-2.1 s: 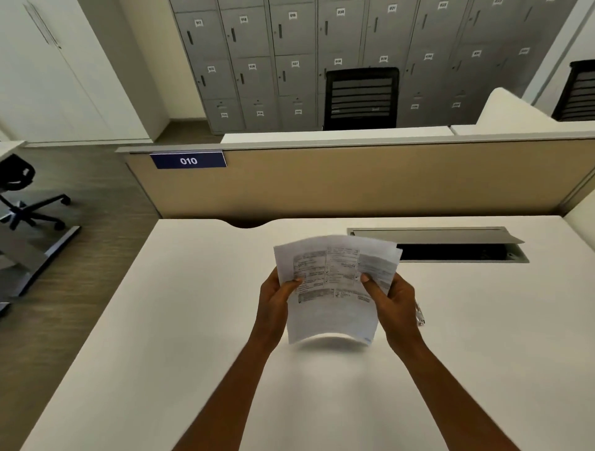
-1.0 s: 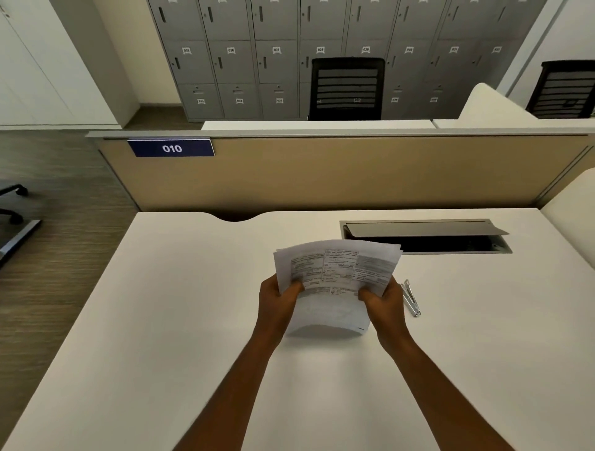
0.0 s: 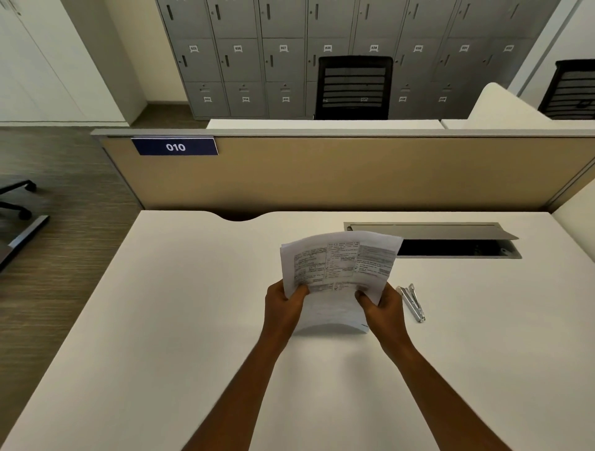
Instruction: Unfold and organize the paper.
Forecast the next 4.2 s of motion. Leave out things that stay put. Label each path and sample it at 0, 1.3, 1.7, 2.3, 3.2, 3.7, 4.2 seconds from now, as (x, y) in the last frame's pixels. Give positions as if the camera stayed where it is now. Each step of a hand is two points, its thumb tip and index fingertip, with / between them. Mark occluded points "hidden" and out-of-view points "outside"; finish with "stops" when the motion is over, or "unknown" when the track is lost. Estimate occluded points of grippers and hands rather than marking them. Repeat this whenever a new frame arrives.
stack of printed paper sheets: (336, 283) (339, 282) (337, 289) (329, 275) (328, 265) (337, 261) (334, 262)
left hand: (308, 285)/(311, 276) (287, 277)/(287, 269) (290, 294)/(288, 285) (279, 286)/(276, 277) (294, 268)/(297, 264) (300, 262)/(303, 256) (299, 268)/(299, 256)
right hand: (358, 292)/(361, 272) (395, 282)/(399, 263) (378, 297)/(382, 285) (384, 276)/(383, 270) (376, 255)/(390, 226) (366, 270)/(365, 257) (364, 279)/(361, 264)

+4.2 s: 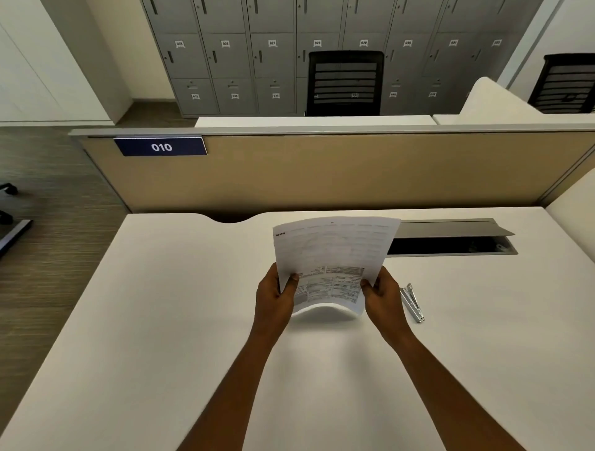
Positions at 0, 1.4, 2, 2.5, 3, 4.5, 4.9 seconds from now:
stack of printed paper sheets: (331, 265) (369, 231) (330, 263) (324, 273) (332, 291) (330, 286) (329, 281)
left hand: (295, 273)/(295, 260) (308, 282)/(304, 260) (304, 270)/(308, 261) (301, 258)/(314, 254) (300, 268)/(306, 268) (294, 270)/(299, 261) (292, 265)/(299, 257)
right hand: (363, 281)/(359, 265) (367, 284)/(367, 269) (350, 314)/(368, 303) (346, 250)/(348, 201) (353, 261)/(351, 248) (365, 270)/(365, 253) (360, 268)/(361, 253)

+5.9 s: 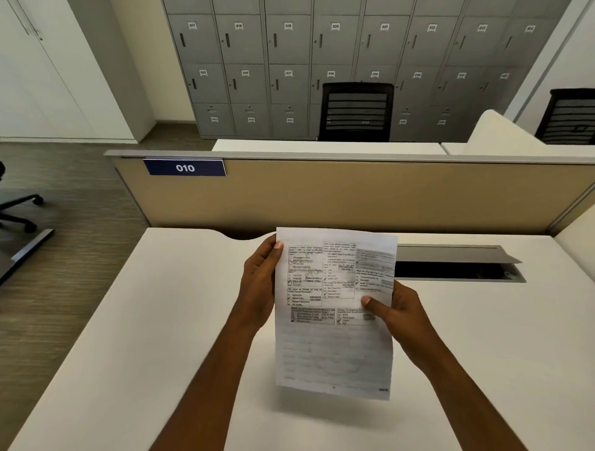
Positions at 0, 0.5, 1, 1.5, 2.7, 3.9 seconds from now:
stack of printed paper sheets: (335, 313) (337, 324) (339, 314) (339, 319) (345, 314) (325, 295)
left hand: (282, 246)/(295, 236) (280, 246)/(294, 233) (279, 248)/(296, 233) (280, 250)/(297, 234) (306, 284)/(314, 270) (311, 256)/(323, 256)
right hand: (364, 298)/(362, 280) (363, 306)/(359, 287) (367, 302)/(364, 283) (370, 302)/(366, 285) (376, 296)/(372, 282) (408, 313)/(423, 310)

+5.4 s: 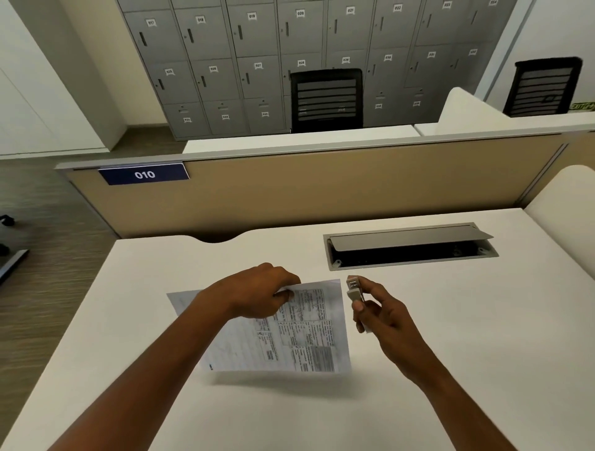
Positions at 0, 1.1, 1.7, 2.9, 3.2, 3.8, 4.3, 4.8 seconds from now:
stack of printed paper sheets: (274, 330) (263, 342) (255, 342) (267, 344) (291, 333) (306, 303) (293, 291) (306, 294)
small silver stapler: (358, 299) (345, 305) (338, 303) (359, 291) (396, 299) (391, 282) (387, 302) (386, 306)
left hand: (292, 290)/(299, 294) (289, 298)/(298, 300) (286, 298)/(296, 298) (288, 298)/(297, 299) (282, 283)/(292, 288) (261, 270)/(275, 259) (265, 276)/(276, 263) (266, 275)/(277, 264)
right hand: (354, 302)/(348, 280) (317, 321)/(323, 304) (312, 319)/(318, 297) (347, 295)/(347, 291) (381, 273)/(376, 280) (376, 276)/(384, 286) (379, 296)/(387, 309) (376, 308)/(391, 313)

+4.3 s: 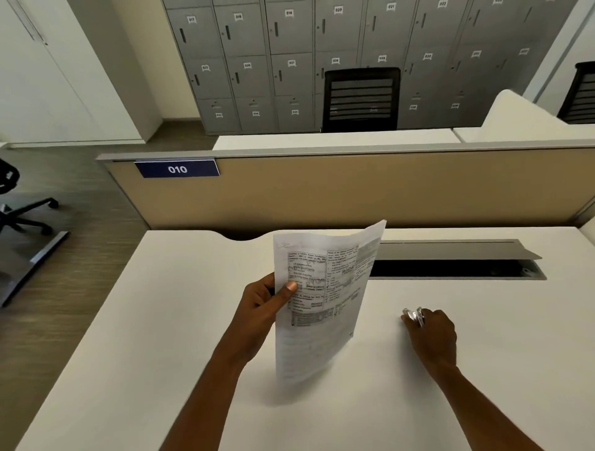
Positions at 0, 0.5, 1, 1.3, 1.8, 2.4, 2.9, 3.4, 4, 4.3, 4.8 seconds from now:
stack of printed paper sheets: (321, 302) (334, 307) (334, 301) (341, 303) (344, 305) (345, 306) (352, 290) (349, 283) (355, 338) (358, 346) (358, 346)
small silver stapler: (417, 319) (415, 323) (421, 340) stops
left hand: (292, 283)/(304, 271) (294, 282)/(306, 271) (296, 272)/(308, 257) (290, 271)/(299, 255) (276, 242)/(284, 236) (275, 246)/(279, 239) (304, 276)/(306, 263) (304, 279)/(308, 273) (322, 341)/(320, 337) (324, 352)/(319, 343) (329, 353)/(310, 326)
right hand: (408, 312)/(416, 326) (404, 324)/(420, 331) (403, 249)/(376, 245) (386, 273)/(378, 253) (391, 282)/(384, 263) (395, 288)/(388, 271) (398, 279)/(395, 263) (389, 297)/(389, 287) (385, 341)/(384, 334) (390, 350)/(394, 340) (391, 347)/(398, 333)

